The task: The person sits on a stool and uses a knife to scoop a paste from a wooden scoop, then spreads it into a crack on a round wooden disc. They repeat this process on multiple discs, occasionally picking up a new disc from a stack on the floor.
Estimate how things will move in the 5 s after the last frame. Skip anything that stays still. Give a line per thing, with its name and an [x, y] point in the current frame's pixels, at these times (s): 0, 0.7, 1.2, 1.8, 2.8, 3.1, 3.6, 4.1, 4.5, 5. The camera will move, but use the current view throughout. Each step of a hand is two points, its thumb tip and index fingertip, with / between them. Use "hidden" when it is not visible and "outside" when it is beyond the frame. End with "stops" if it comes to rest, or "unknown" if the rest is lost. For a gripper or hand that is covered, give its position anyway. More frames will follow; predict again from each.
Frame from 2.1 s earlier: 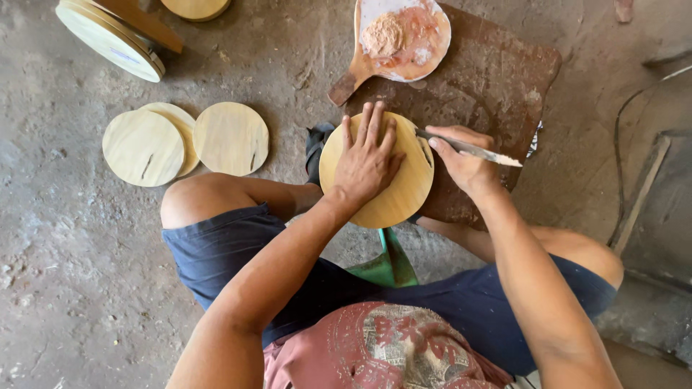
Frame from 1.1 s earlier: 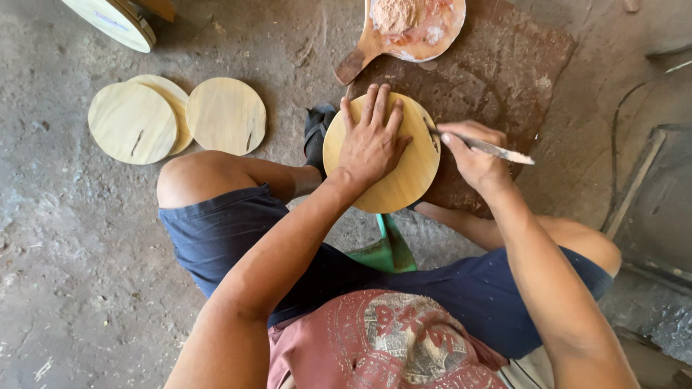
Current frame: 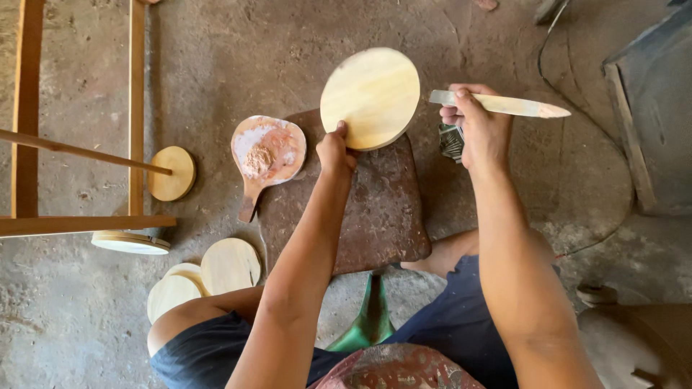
round wooden disc with a crack: [370, 98] [355, 164] [341, 227] [344, 223] [344, 223] [342, 215] [367, 110] [328, 92] [325, 244] [340, 241]
flat metal knife: [500, 105] [506, 109] [411, 186] [432, 186] [416, 193] [517, 126] [513, 126] [404, 201] [520, 101] [412, 174]
left hand: [342, 119]/[346, 120] [333, 207]/[322, 206] [361, 281]/[357, 237] [358, 275]/[359, 235] [359, 274]/[360, 238] [351, 253]/[351, 227] [344, 120]/[355, 132] [295, 109]/[306, 111] [331, 287]/[329, 282] [353, 296]/[353, 256]
right hand: [461, 93]/[456, 89] [465, 96]/[461, 94] [383, 194]/[380, 184] [401, 198]/[397, 194] [391, 198]/[388, 195] [471, 119]/[468, 116] [471, 116]/[468, 113] [390, 229]/[387, 226] [504, 127]/[500, 128] [421, 184]/[423, 179]

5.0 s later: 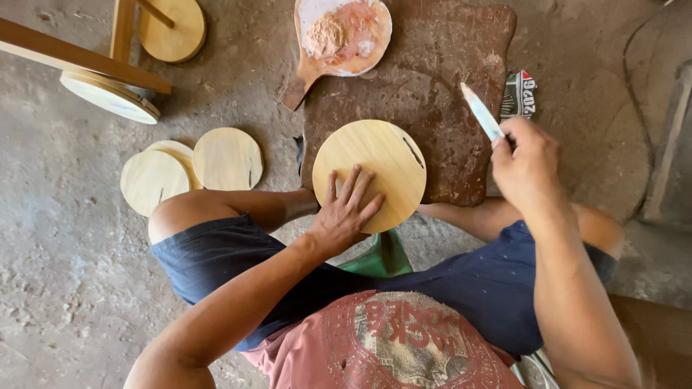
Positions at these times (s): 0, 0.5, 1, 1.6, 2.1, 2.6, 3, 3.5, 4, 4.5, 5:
flat metal knife: [489, 123] [460, 143] [381, 89] [421, 46] [405, 51] [388, 62] [385, 70] [395, 62] [434, 68] [431, 94] [419, 73]
wooden scoop with paste: [338, 37] [338, 37] [339, 25] [340, 34] [333, 35] [328, 36] [333, 40] [336, 43] [366, 38] [351, 31] [351, 36]
left hand: [367, 236]/[381, 195] [374, 186]/[355, 139] [333, 97]/[307, 76] [338, 101]/[323, 95] [335, 101]/[314, 82] [332, 98]/[312, 79] [331, 99]/[312, 79] [334, 95]/[317, 87] [364, 92]/[342, 68] [342, 100]/[318, 78] [356, 96]/[343, 68]
right hand: [496, 137]/[499, 132] [467, 147]/[467, 135] [397, 97]/[391, 88] [431, 57]/[425, 45] [419, 65]/[410, 51] [401, 77]/[396, 60] [401, 78]/[389, 67] [415, 74]/[401, 63] [444, 84]/[441, 68] [441, 109]/[438, 96] [431, 90]/[423, 70]

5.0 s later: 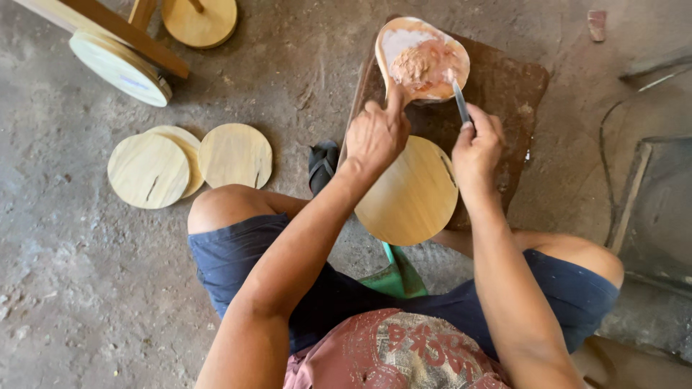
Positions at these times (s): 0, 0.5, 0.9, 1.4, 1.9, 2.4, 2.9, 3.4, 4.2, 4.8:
flat metal knife: [463, 108] [448, 116] [463, 133] [459, 121] [471, 101] [490, 115] [450, 133] [446, 98] [467, 162] [463, 157]
wooden scoop with paste: [421, 63] [427, 71] [427, 71] [430, 72] [429, 75] [428, 75] [427, 77] [425, 72] stops
left hand: [401, 117]/[393, 89] [442, 123]/[420, 98] [433, 117]/[419, 101] [433, 126]/[419, 103] [430, 123]/[421, 104] [420, 136]/[415, 113] [418, 141]/[413, 117] [398, 125]/[394, 115] [413, 162]/[382, 137] [408, 134]/[399, 108]
right hand: [470, 125]/[468, 106] [435, 144]/[444, 121] [467, 150]/[473, 125] [456, 139]/[465, 122] [467, 120]/[475, 100] [500, 131]/[498, 115] [458, 140]/[457, 128] [458, 105]/[449, 94] [469, 172]/[471, 171] [473, 169]/[466, 153]

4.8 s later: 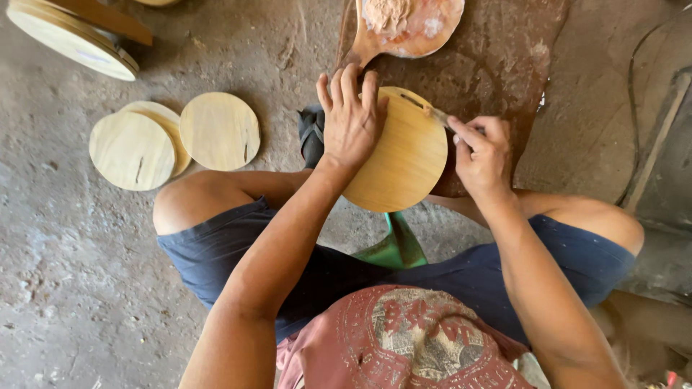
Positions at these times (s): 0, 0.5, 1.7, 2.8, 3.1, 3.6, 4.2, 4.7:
flat metal knife: [449, 122] [445, 126] [438, 103] [427, 56] [443, 120] [442, 117] [440, 116] [434, 124]
left hand: [384, 101]/[370, 72] [381, 98]/[370, 75] [376, 104]/[373, 94] [376, 100]/[363, 78] stops
right hand: [461, 135]/[452, 118] [458, 142]/[446, 125] [456, 115]/[446, 105] [442, 65]/[434, 54] [459, 131]/[448, 116] [464, 135]/[450, 119] [456, 134]/[446, 118] [450, 139]/[437, 124]

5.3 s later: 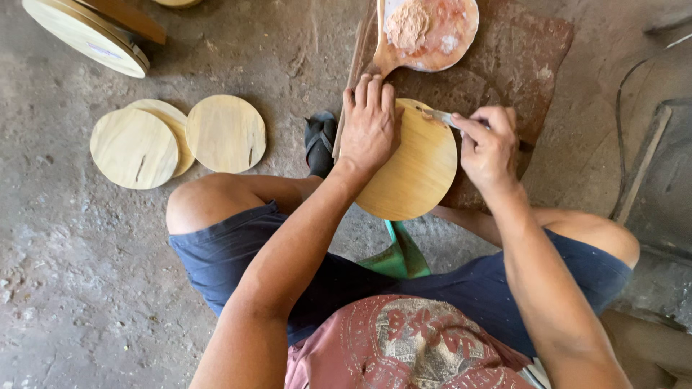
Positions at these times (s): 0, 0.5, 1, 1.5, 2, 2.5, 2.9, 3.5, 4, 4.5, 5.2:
flat metal knife: [448, 119] [441, 126] [442, 126] [481, 109] [494, 34] [516, 56] [537, 55] [549, 38] [538, 11] [453, 138] [501, 78]
wooden scoop with paste: [424, 27] [424, 27] [424, 27] [424, 27] [424, 27] [424, 27] [424, 27] [424, 27] [424, 27] [424, 27] outside
crumpled paper printed with 2026: hidden hidden hidden [471, 1] [471, 1] [471, 1] [492, 30] outside outside [398, 143] [458, 77]
left hand: [400, 109]/[388, 85] [401, 110]/[389, 86] [402, 110]/[389, 86] [369, 68]/[360, 50] [339, 0]/outside [418, 39]/[425, 18] [481, 49]/[498, 40] unknown
right hand: [466, 128]/[456, 116] [452, 139]/[442, 125] [453, 140]/[443, 126] [493, 111]/[491, 104] [497, 35]/[500, 31] [514, 62]/[516, 63] [537, 60]/[537, 62] [547, 51]/[548, 52] [545, 24]/[544, 26] [423, 135]/[422, 139] [469, 86]/[472, 93]

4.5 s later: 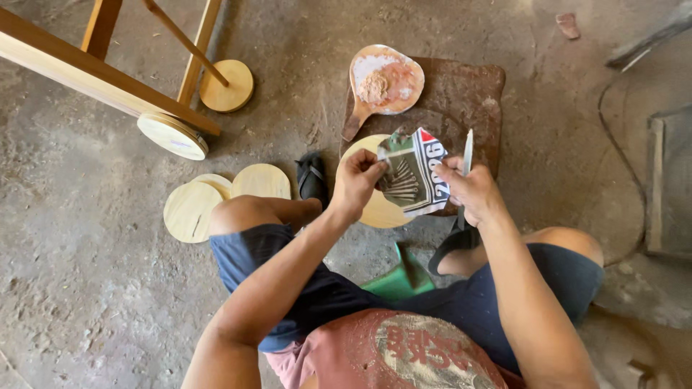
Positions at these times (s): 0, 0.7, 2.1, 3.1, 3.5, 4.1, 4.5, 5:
flat metal knife: [467, 168] [510, 117] [443, 103] [424, 140] [432, 147] [425, 149] [438, 143] [427, 140]
wooden scoop with paste: [384, 82] [392, 75] [426, 76] [426, 76] stops
crumpled paper printed with 2026: [413, 171] [467, 120] [468, 97] stops
left hand: [387, 165]/[383, 168] [366, 116]/[355, 114] [389, 120]/[385, 112] [390, 119]/[384, 110] [389, 118]/[383, 108] [400, 176]/[387, 129] [399, 175]/[382, 137] [396, 170]/[385, 140]
right hand: [440, 167]/[441, 172] [482, 127]/[487, 133] [449, 110]/[442, 100] [441, 152]/[427, 140] [442, 151]/[430, 140] [435, 160]/[424, 145] [447, 150]/[439, 141] [439, 155]/[429, 141]

